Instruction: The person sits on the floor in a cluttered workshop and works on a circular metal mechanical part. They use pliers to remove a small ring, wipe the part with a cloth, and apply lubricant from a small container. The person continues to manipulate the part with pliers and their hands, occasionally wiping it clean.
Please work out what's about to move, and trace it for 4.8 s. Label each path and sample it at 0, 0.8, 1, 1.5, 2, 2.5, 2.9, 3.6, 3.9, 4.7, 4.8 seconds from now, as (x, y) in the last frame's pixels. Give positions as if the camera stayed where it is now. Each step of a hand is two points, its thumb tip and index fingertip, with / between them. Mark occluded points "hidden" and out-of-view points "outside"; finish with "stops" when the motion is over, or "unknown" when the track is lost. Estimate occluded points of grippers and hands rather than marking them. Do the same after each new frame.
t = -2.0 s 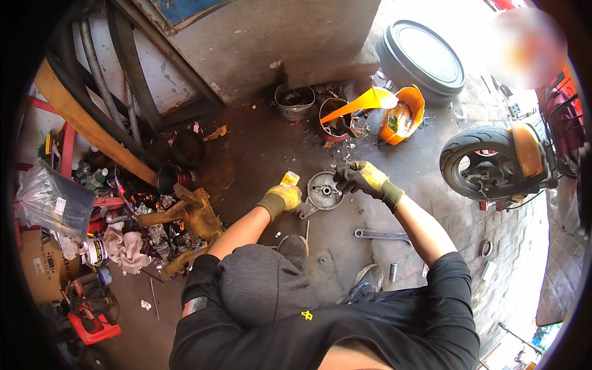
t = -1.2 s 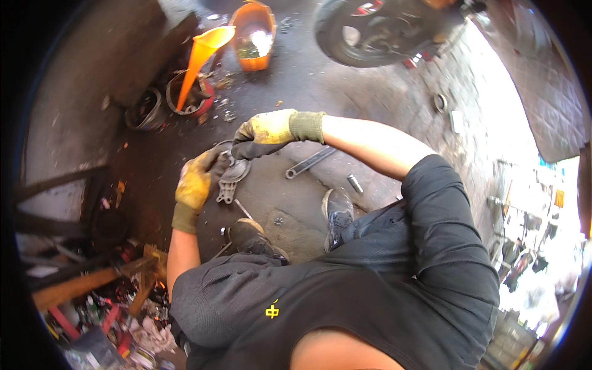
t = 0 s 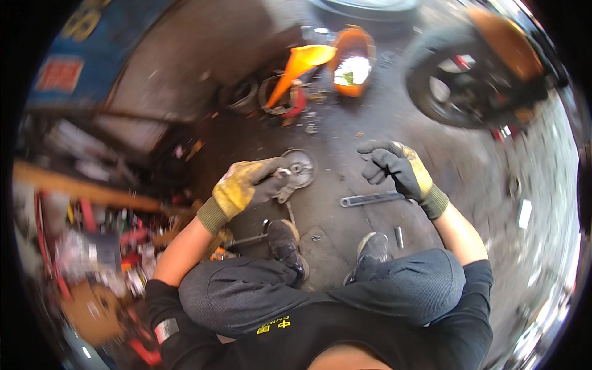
yellow-handled pliers: hidden hidden hidden (49, 262) (49, 262) (49, 262) (49, 262) (49, 262) (49, 262) (58, 246) (59, 244)
small metal cam pin: (283, 172) (311, 243) (311, 247) (290, 313) hidden hidden hidden hidden (86, 362) hidden hidden
left hand: (279, 177)/(285, 164) (288, 281)/(296, 239) (303, 279)/(305, 257) (278, 325)/(279, 295) unknown
right hand: (378, 153)/(363, 152) (316, 232)/(312, 237) (291, 268)/(303, 242) (283, 293)/(301, 291) (42, 275)/(79, 287) (82, 324)/(95, 325) (93, 339)/(96, 330) unknown

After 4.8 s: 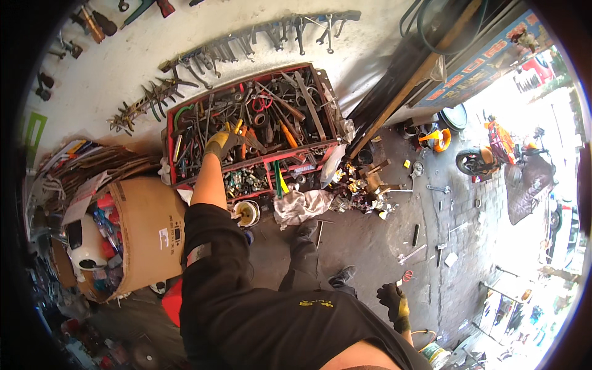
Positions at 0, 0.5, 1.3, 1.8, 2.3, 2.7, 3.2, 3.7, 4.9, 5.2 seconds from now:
yellow-handled pliers: (234, 126) (247, 125) (497, 247) (515, 211) (508, 171) (504, 167) (477, 173) (422, 131) (418, 133) (418, 137)
small metal cam pin: hidden hidden (494, 233) (498, 191) (493, 165) (490, 167) (462, 178) hidden hidden hidden
left hand: (241, 140)/(233, 135) (260, 131)/(258, 132) (495, 242)/(488, 243) (495, 189)/(494, 188) (493, 167)/(490, 165) (488, 170)/(484, 168) (458, 179)/(453, 180) (442, 191)/(438, 191) (436, 180)/(434, 170) (436, 180)/(434, 172)
right hand: (391, 285)/(384, 287) (404, 289)/(397, 289) (484, 253)/(493, 238) (507, 230)/(504, 231) (507, 187)/(504, 177) (505, 176)/(501, 170) (482, 181)/(477, 178) (423, 132)/(424, 130) (420, 137)/(417, 138) (419, 134)/(414, 136)

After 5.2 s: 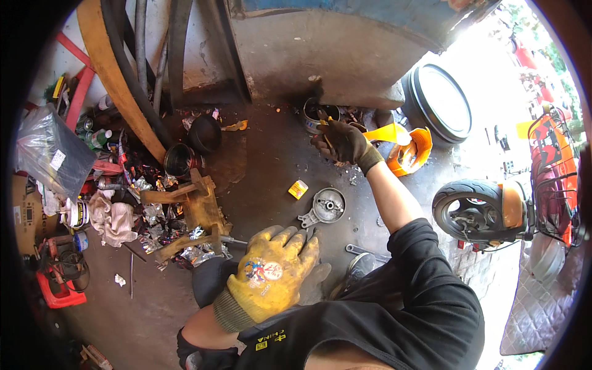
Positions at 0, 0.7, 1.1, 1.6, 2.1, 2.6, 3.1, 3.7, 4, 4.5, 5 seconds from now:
yellow-handled pliers: (325, 126) (331, 141) (331, 142) (347, 115) (340, 110) hidden hidden hidden (336, 112) (336, 118) (342, 120)
left hand: (310, 271)/(314, 239) (343, 287)/(343, 253) (342, 288)/(342, 255) (335, 286)/(336, 253) (322, 293)/(324, 262) (324, 297)/(325, 265) (324, 297)/(324, 264) (325, 295)/(324, 264) (299, 283)/(302, 249) (314, 227)/(300, 203) (317, 223)/(307, 212)
right hand: (336, 120)/(320, 124) (343, 137)/(325, 140) (344, 139)/(326, 144) (353, 124)/(362, 123) (342, 120)/(347, 110) (343, 124)/(347, 109) (346, 123)/(348, 110) (346, 122)/(350, 107) (340, 118)/(346, 110) (346, 121)/(351, 120) (354, 135)/(355, 129)

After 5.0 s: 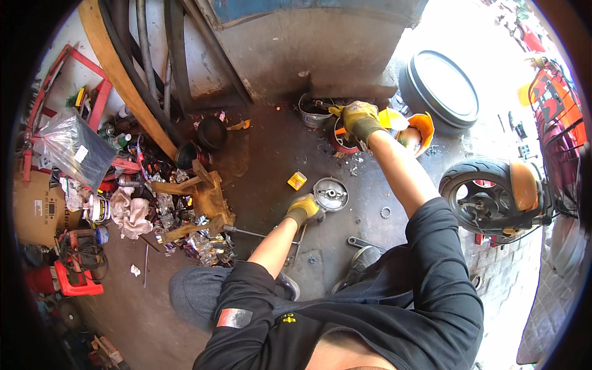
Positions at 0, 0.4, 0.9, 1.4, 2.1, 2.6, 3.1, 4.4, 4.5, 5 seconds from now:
round metal brake plate: (330, 194) (288, 141) (285, 134) (285, 147) (303, 165) (316, 176) (320, 183) (317, 185) stops
yellow-handled pliers: (335, 111) (333, 110) (324, 135) (310, 148) (307, 152) (320, 165) (327, 175) (325, 198) (336, 200) (333, 198)
small metal cam pin: hidden hidden (294, 127) (279, 146) (286, 161) (298, 174) (303, 181) (304, 186) (313, 188) (311, 188)
left hand: (319, 215)/(311, 205) (286, 174)/(281, 171) (284, 165)/(277, 158) (286, 177)/(279, 170) (295, 188)/(295, 185) (309, 201)/(312, 191) (313, 210)/(314, 200) (299, 212)/(299, 190) (302, 215)/(303, 197) (299, 215)/(299, 198)
right hand: (348, 124)/(350, 118) (346, 122)/(349, 118) (338, 153)/(345, 146) (329, 159)/(334, 153) (322, 152)/(332, 143) (341, 153)/(335, 141) (344, 176)/(346, 167) (337, 221)/(334, 225) (344, 225)/(352, 226) (341, 221)/(341, 215)

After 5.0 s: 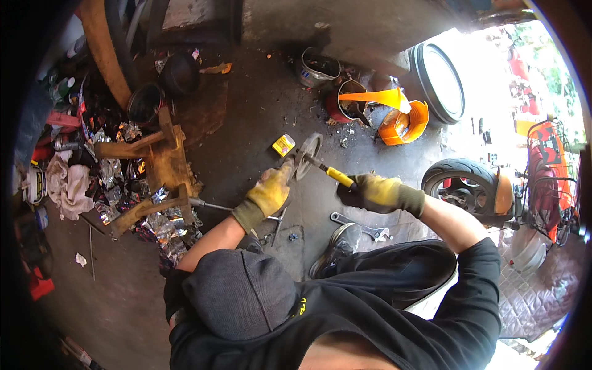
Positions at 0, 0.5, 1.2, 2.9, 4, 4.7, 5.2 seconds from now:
round metal brake plate: (308, 156) (300, 161) (308, 147) (292, 101) hidden hidden hidden
yellow-handled pliers: (333, 173) (331, 167) (334, 166) (321, 126) hidden hidden hidden
small metal cam pin: (307, 158) (303, 160) (306, 149) (293, 106) hidden hidden hidden
left hand: (284, 188)/(285, 166) (283, 181)/(287, 160) (284, 182)/(286, 148) (267, 154)/(267, 117) unknown
right hand: (344, 201)/(338, 193) (355, 182)/(354, 168) (348, 188)/(347, 186) (351, 146)/(331, 164) unknown

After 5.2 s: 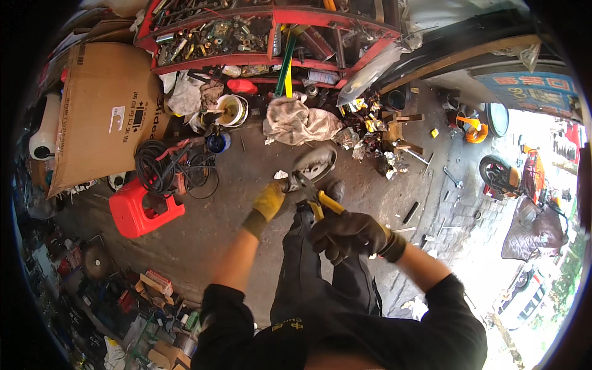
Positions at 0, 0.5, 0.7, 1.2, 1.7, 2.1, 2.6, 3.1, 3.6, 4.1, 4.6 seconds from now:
round metal brake plate: (314, 166) (316, 152) (317, 171) (296, 158) (264, 152) (289, 156) stops
yellow-handled pliers: (319, 201) (339, 186) (337, 188) (285, 170) (309, 162) (319, 140) (318, 142) (320, 138) (322, 142) (320, 138) (314, 144)
small metal cam pin: (298, 177) (315, 164) (317, 175) (275, 155) (295, 147) (312, 135) (310, 136) (309, 137) (308, 138) stops
left hand: (296, 191)/(297, 186) (305, 187)/(305, 185) (294, 187)/(290, 186) (286, 185)/(287, 181) (260, 170)/(264, 172) (279, 151)/(278, 148) (300, 139)/(296, 122) (301, 140)/(301, 137) (303, 138)/(307, 129) (301, 139)/(304, 133) (299, 135)/(303, 127)
right hand: (335, 232)/(321, 232) (357, 208)/(342, 213) (346, 212)/(352, 202) (309, 179)/(298, 176) (312, 177)/(316, 177) (323, 147)/(327, 147) (322, 154)/(324, 156) (331, 140)/(331, 137) (331, 153)/(330, 154) (331, 144)/(331, 139) (317, 157)/(317, 159)

